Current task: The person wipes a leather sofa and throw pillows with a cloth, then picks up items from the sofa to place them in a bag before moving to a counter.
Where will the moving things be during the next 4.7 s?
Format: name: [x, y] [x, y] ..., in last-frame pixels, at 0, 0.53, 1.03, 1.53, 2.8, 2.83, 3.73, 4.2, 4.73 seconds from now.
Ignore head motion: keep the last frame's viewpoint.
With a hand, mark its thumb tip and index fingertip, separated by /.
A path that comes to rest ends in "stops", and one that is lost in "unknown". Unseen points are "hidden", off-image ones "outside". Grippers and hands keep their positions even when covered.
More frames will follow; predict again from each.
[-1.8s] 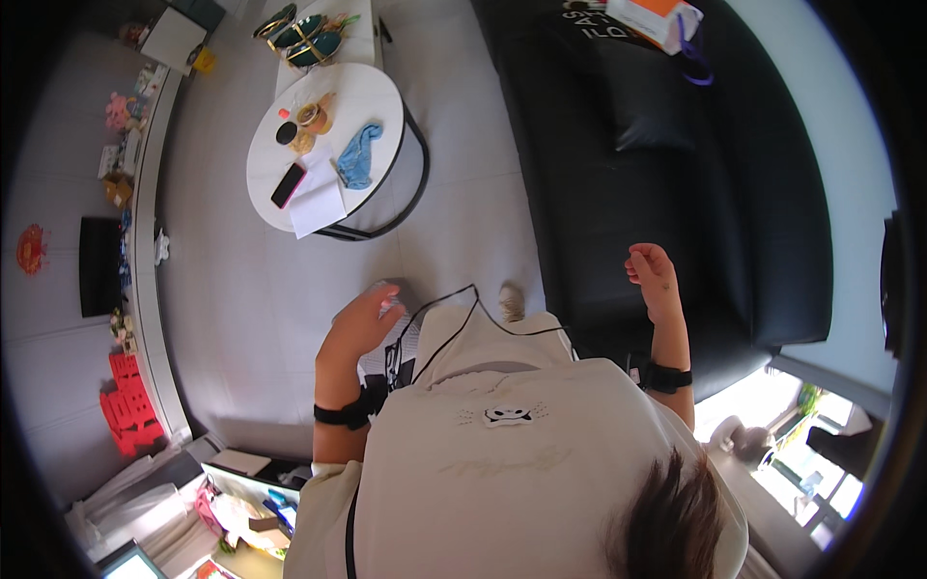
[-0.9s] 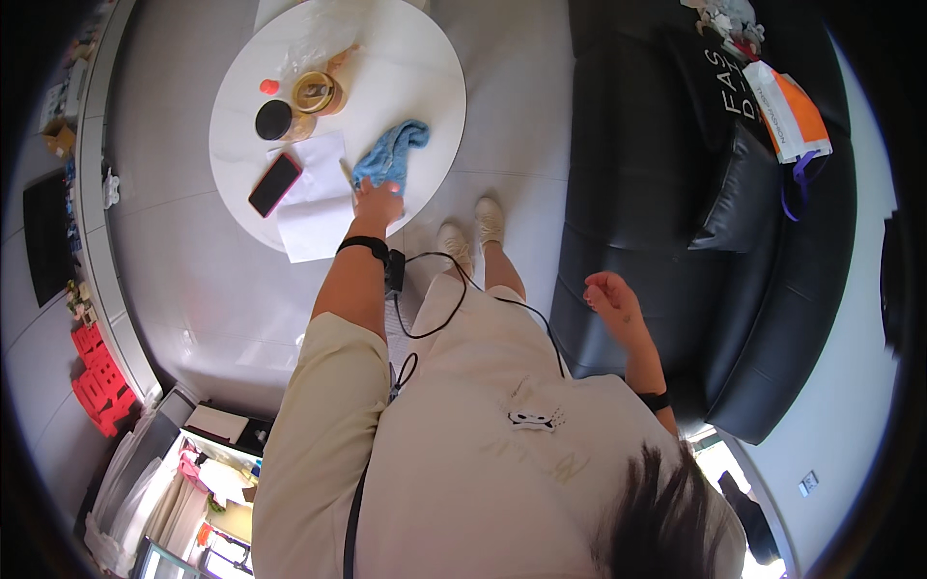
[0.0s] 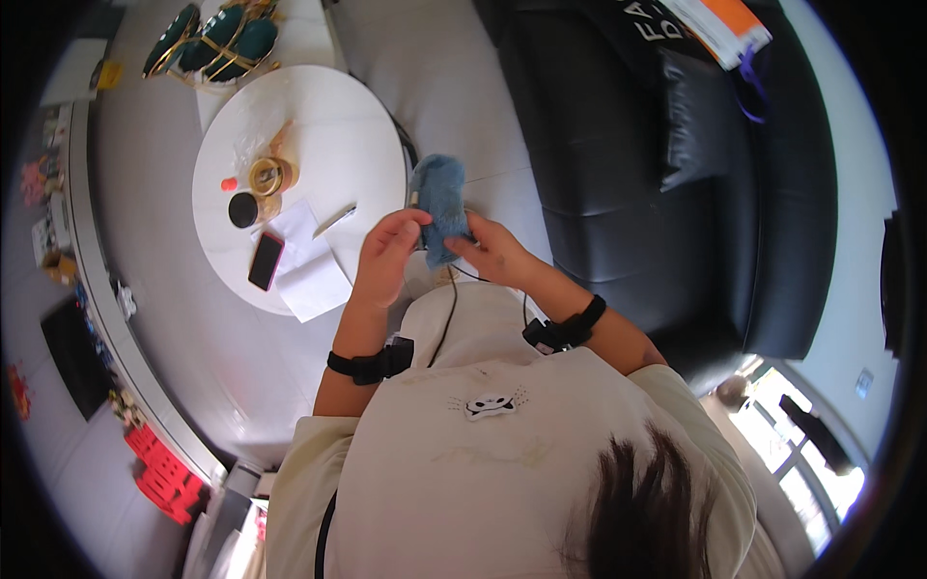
blue cleaning cloth: [440, 207] [566, 325] [635, 432] [655, 419] [694, 378] [684, 383] [666, 400] [758, 345] [732, 354]
left hand: [413, 223]/[425, 225] [490, 261]/[497, 261] [613, 393]/[612, 391] [607, 409]/[610, 395] [594, 448]/[592, 437] [594, 447]/[592, 436] [606, 442]/[606, 430] [645, 416]/[642, 397] [640, 422]/[636, 397]
right hand: [449, 243]/[452, 214] [609, 341]/[608, 319] [637, 436]/[647, 429] [614, 434]/[632, 431] [663, 384]/[669, 372] [653, 393]/[658, 381] [647, 411]/[647, 402] [752, 342]/[752, 339] [718, 360]/[718, 354]

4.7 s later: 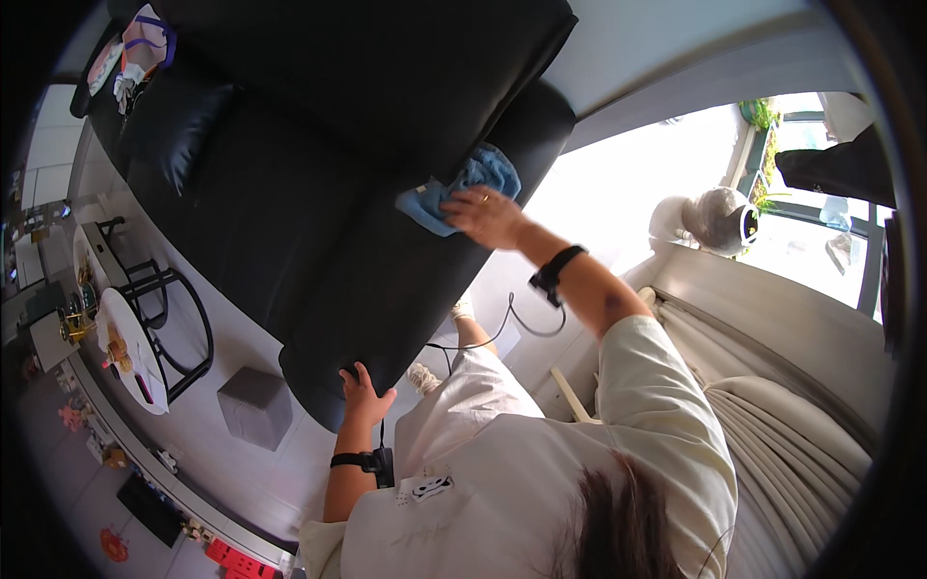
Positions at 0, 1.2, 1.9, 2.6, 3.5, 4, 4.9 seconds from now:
blue cleaning cloth: [461, 188] [414, 197] [353, 132] [405, 239] [329, 368] [268, 437] [217, 318]
left hand: [392, 392]/[354, 363] [403, 378]/[367, 352] [410, 382]/[370, 357] [412, 384]/[369, 358] [345, 439]/[341, 426] [300, 504]/[298, 497] [184, 402]/[185, 392]
right hand: [470, 218]/[455, 210] [441, 163]/[436, 155] [390, 154]/[386, 149] [454, 257]/[444, 249] [337, 384]/[330, 375] [266, 425]/[274, 423] [218, 308]/[223, 313]

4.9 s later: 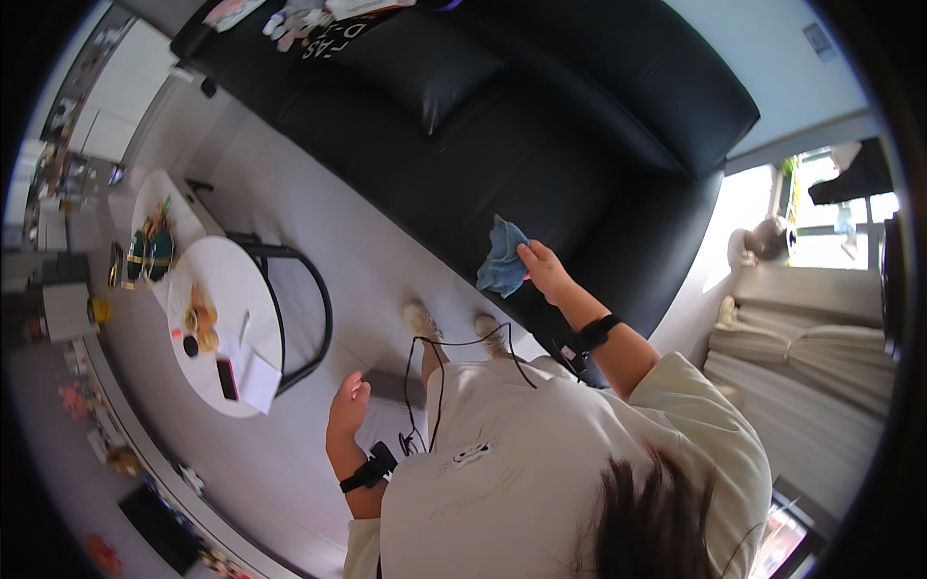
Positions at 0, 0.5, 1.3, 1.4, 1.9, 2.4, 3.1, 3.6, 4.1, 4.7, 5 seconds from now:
blue cleaning cloth: [504, 258] [564, 252] [513, 95] [501, 102] [508, 101] [613, 193] [535, 320] [588, 204] [424, 170] [478, 133] [523, 112]
left hand: [365, 385]/[357, 374] [325, 235]/[323, 224] [412, 98]/[398, 63] [417, 100]/[399, 65] unknown
right hand: [520, 243]/[515, 253] [587, 250]/[579, 246] [502, 123]/[510, 109] [499, 119]/[512, 106] [510, 118]/[503, 106] [604, 192]/[611, 190] [514, 330]/[523, 325] [574, 217]/[586, 210] [403, 193]/[401, 186] [500, 131]/[513, 125] [505, 118]/[532, 117]

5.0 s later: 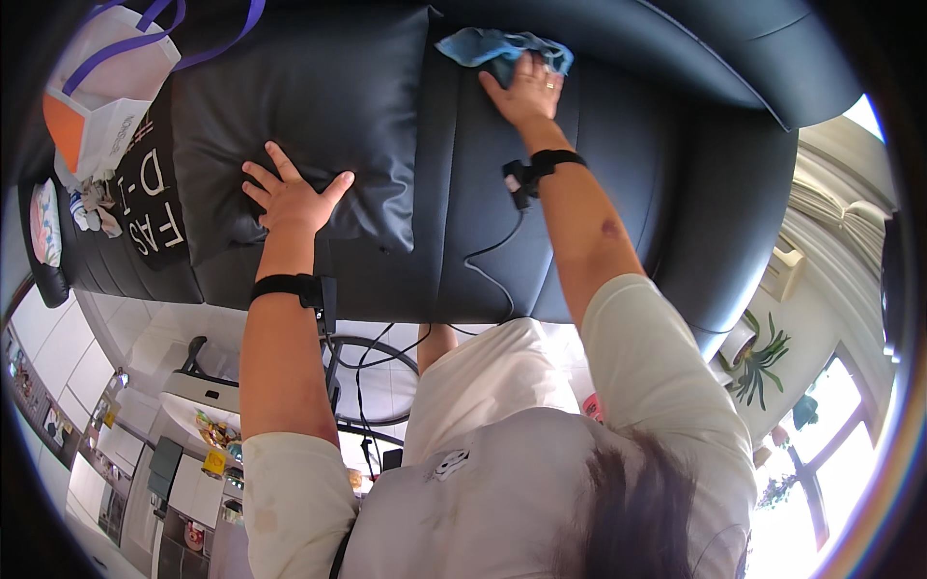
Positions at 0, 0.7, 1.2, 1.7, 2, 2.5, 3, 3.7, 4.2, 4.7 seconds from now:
blue cleaning cloth: [503, 52] [443, 96] [671, 114] [659, 105] [652, 195] [603, 228] [488, 130] [485, 61] [312, 49] [632, 72]
plain black leather throw pillow: [300, 133] [300, 133] [300, 133] [300, 133] [300, 133] [300, 133] [301, 149] [284, 311] [298, 333] [295, 326]
left hand: [352, 174]/[271, 141] [340, 182]/[263, 152] [329, 183]/[255, 154] [319, 184]/[247, 157] [324, 181]/[252, 155] [340, 176]/[259, 151] [284, 224]/[264, 229] [259, 407]/[265, 395] [279, 439]/[281, 435] [272, 421]/[283, 414]
right hand: [483, 80]/[521, 51] [480, 113]/[481, 92] [662, 131]/[673, 130] [653, 107]/[667, 106] [640, 227]/[659, 213] [630, 225]/[640, 210] [454, 166]/[438, 145] [475, 38]/[483, 26] [311, 76]/[301, 65] [612, 87]/[617, 78]

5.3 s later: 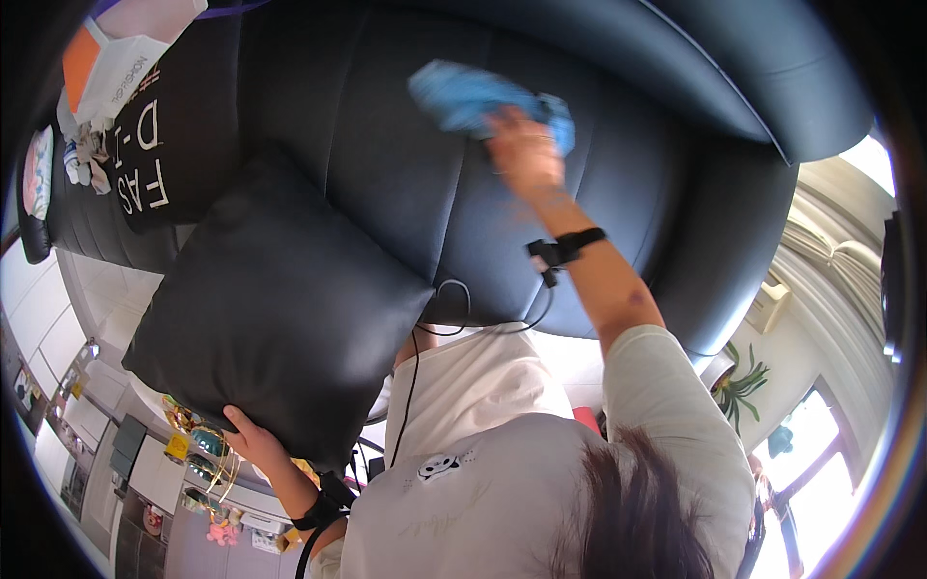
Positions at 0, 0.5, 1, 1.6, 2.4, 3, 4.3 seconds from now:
blue cleaning cloth: [485, 103] [572, 196] [607, 282] [636, 364] [634, 307] [581, 265] [502, 66]
plain black leather throw pillow: [278, 308] [281, 319] [307, 330] [581, 281] [671, 75] [679, 84] [679, 84]
left hand: [224, 408]/[226, 402] [224, 393]/[225, 393] [244, 386]/[243, 364] [625, 295]/[588, 300] [671, 90]/[646, 68] [337, 321]/[343, 302] [187, 150]/[172, 209]
right hand: [497, 151]/[491, 131] [535, 232]/[540, 215] [577, 309]/[583, 294] [610, 381]/[647, 338] [651, 295]/[656, 276] [586, 276]/[585, 245] [471, 77]/[494, 53]

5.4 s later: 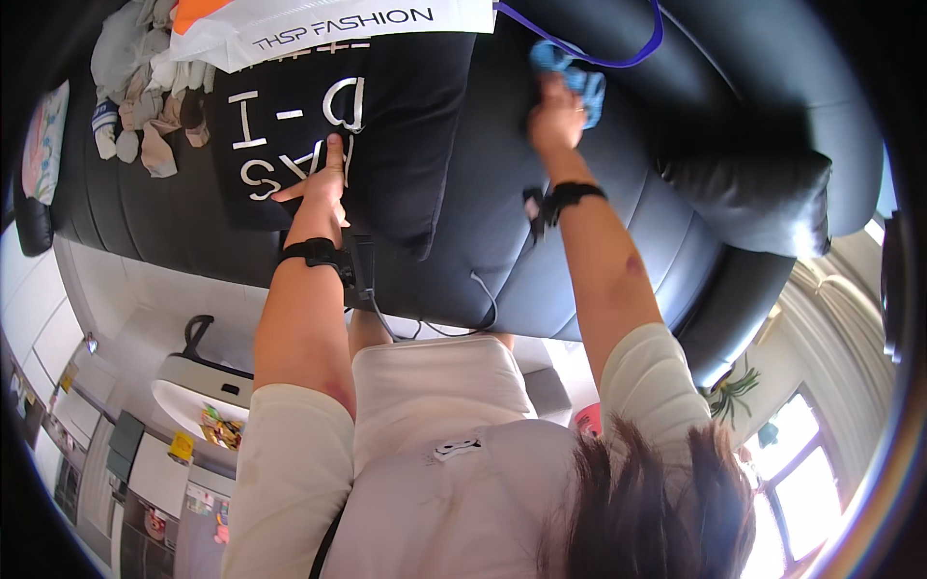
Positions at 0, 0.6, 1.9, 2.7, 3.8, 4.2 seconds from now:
blue cleaning cloth: [569, 81] [417, 300] hidden [379, 325] [281, 134] [281, 134]
white and orange tote bag with purple handles: [330, 26] [330, 26] [118, 331] [148, 516] hidden hidden
left hand: [340, 130]/[290, 202] [278, 189]/[294, 203] [201, 405]/[115, 375] [122, 541]/[118, 530] [38, 380]/[39, 370] [36, 353]/[38, 346]
right hand: [532, 123]/[530, 93] [436, 306]/[449, 271] [277, 373]/[262, 344] [315, 393]/[272, 336] [178, 213]/[192, 169] [192, 129]/[194, 71]

